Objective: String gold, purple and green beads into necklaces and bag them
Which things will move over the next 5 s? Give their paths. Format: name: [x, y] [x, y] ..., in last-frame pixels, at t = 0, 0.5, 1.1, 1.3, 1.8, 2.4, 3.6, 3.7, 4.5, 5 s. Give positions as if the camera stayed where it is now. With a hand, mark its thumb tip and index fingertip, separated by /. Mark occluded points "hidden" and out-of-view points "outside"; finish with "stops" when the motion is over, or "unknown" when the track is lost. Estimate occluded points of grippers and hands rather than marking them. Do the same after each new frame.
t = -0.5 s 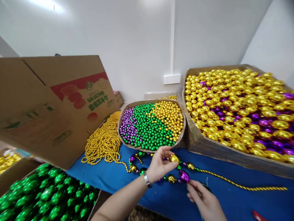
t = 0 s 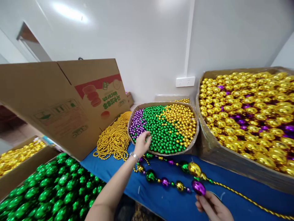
gold, purple and green bead necklace: [168, 177] [168, 177] [168, 177] [168, 177] [168, 177] [165, 168] [173, 175] [171, 171] [169, 169] [169, 169]
long beading needle: [194, 173] [189, 176] [182, 179] [182, 179] [182, 181] [194, 201] hidden outside [276, 190] [240, 177]
purple oval bead: [198, 187] [194, 189] [189, 191] [189, 192] [189, 193] [195, 204] [181, 175] stops
gold oval bead: [194, 169] [187, 170] [177, 170] [177, 171] [176, 172] [190, 194] [194, 180] stops
small purple bead: hidden hidden [167, 155] [169, 157] [170, 159] hidden [200, 185] stops
small green bead: [196, 179] [190, 179] [183, 180] [182, 181] [182, 182] hidden hidden hidden hidden hidden
left hand: [151, 138]/[151, 133] [141, 131]/[142, 130] [168, 153]/[169, 153] [169, 154]/[169, 155] [169, 156]/[169, 158] [189, 187]/[190, 188] [192, 196]/[204, 193] [181, 188]/[193, 186] [91, 178]/[87, 179] unknown

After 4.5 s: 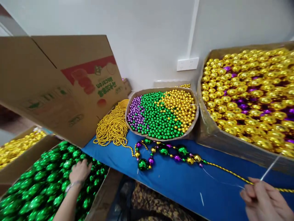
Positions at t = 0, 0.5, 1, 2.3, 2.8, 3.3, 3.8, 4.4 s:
long beading needle: [270, 169] [235, 159] hidden [177, 170] [180, 169] [183, 160] [191, 157] [191, 160]
large green oval bead: hidden hidden [133, 145] [164, 151] [171, 155] [188, 167] [196, 167] [196, 168]
small gold bead: hidden hidden hidden hidden hidden hidden [184, 125] [183, 142]
right hand: [255, 179]/[253, 182] [227, 177]/[223, 175] unknown

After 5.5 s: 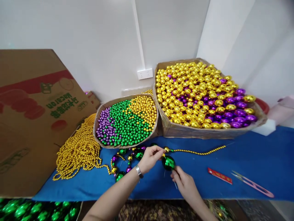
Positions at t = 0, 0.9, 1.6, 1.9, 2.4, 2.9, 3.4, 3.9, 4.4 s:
long beading needle: [171, 168] [175, 153] [176, 151] [176, 150] [176, 148] [168, 152] [167, 153] [168, 158] [163, 148]
large green oval bead: [169, 163] [177, 164] [178, 162] [178, 160] [179, 158] [175, 160] [174, 161] [171, 162] [171, 162]
purple oval bead: hidden hidden hidden hidden [169, 125] [160, 133] [157, 135] [158, 144] [169, 157]
left hand: [165, 150]/[166, 153] [180, 143]/[181, 146] [239, 126]/[248, 126] [218, 115]/[224, 115] [169, 121]/[170, 120] [159, 129]/[158, 128] [157, 132]/[155, 131] [163, 146]/[155, 135] [142, 131]/[142, 128]
right hand: [173, 170]/[171, 173] [178, 158]/[172, 153] unknown

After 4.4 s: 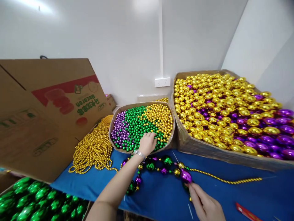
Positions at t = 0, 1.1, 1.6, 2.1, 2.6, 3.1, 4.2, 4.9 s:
gold, purple and green bead necklace: [152, 167] [152, 167] [154, 168] [157, 168] [160, 167] [166, 171] [158, 175] [151, 175]
long beading needle: [179, 164] [176, 167] [211, 193] [227, 193] outside outside stops
purple oval bead: [186, 177] [184, 179] [211, 191] [210, 191] [209, 191] [208, 191] hidden hidden
left hand: [156, 140]/[157, 137] [168, 153]/[169, 150] [213, 184]/[215, 183] [224, 195]/[228, 201] [215, 186]/[216, 194] [218, 181]/[218, 186] [212, 182]/[205, 190] [203, 182]/[200, 185]
right hand: [192, 190]/[187, 185] [191, 193]/[184, 186] [210, 196]/[206, 194] [236, 195]/[231, 192] outside outside [213, 182]/[201, 175] [212, 171]/[203, 172]

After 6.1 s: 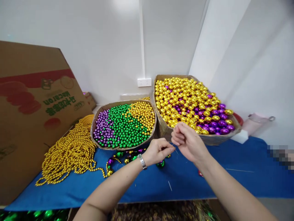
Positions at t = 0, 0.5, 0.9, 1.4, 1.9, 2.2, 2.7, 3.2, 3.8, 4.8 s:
gold, purple and green bead necklace: [136, 158] [133, 162] [138, 165] [137, 161] [137, 158] [138, 158] [139, 161] [138, 160] [146, 164] [146, 162]
large green oval bead: [161, 163] [156, 170] [158, 184] [156, 175] [157, 172] [157, 171] [157, 168] [157, 172] [156, 177] hidden
right hand: [176, 124]/[178, 132] [177, 106]/[181, 116] [137, 153]/[139, 153] [168, 155]/[166, 155] [171, 151]/[163, 150] [165, 157]/[162, 165] [170, 173]/[167, 171] [164, 162]/[162, 169] [168, 164]/[169, 171] [177, 151]/[178, 159]

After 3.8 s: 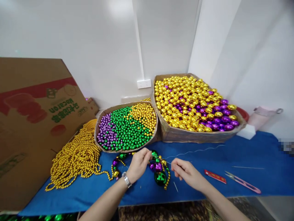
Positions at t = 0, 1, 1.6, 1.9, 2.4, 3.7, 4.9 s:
gold, purple and green bead necklace: [149, 165] [149, 163] [152, 162] [147, 156] [149, 163] [150, 167] [147, 168]
large green oval bead: [160, 177] hidden hidden [154, 137] [149, 139] hidden [164, 146]
purple oval bead: [158, 167] hidden hidden [159, 126] [148, 123] hidden [163, 154]
left hand: [151, 152]/[152, 158] [152, 157]/[150, 165] [161, 137]/[163, 145] [158, 103]/[159, 113] [139, 97]/[138, 109] [162, 134]/[162, 142] [163, 158]/[165, 163]
right hand: [172, 164]/[174, 171] [179, 151]/[181, 158] [171, 148]/[171, 150] [170, 117]/[179, 121] [162, 105]/[169, 111] [170, 149]/[164, 141] [164, 155]/[164, 156]

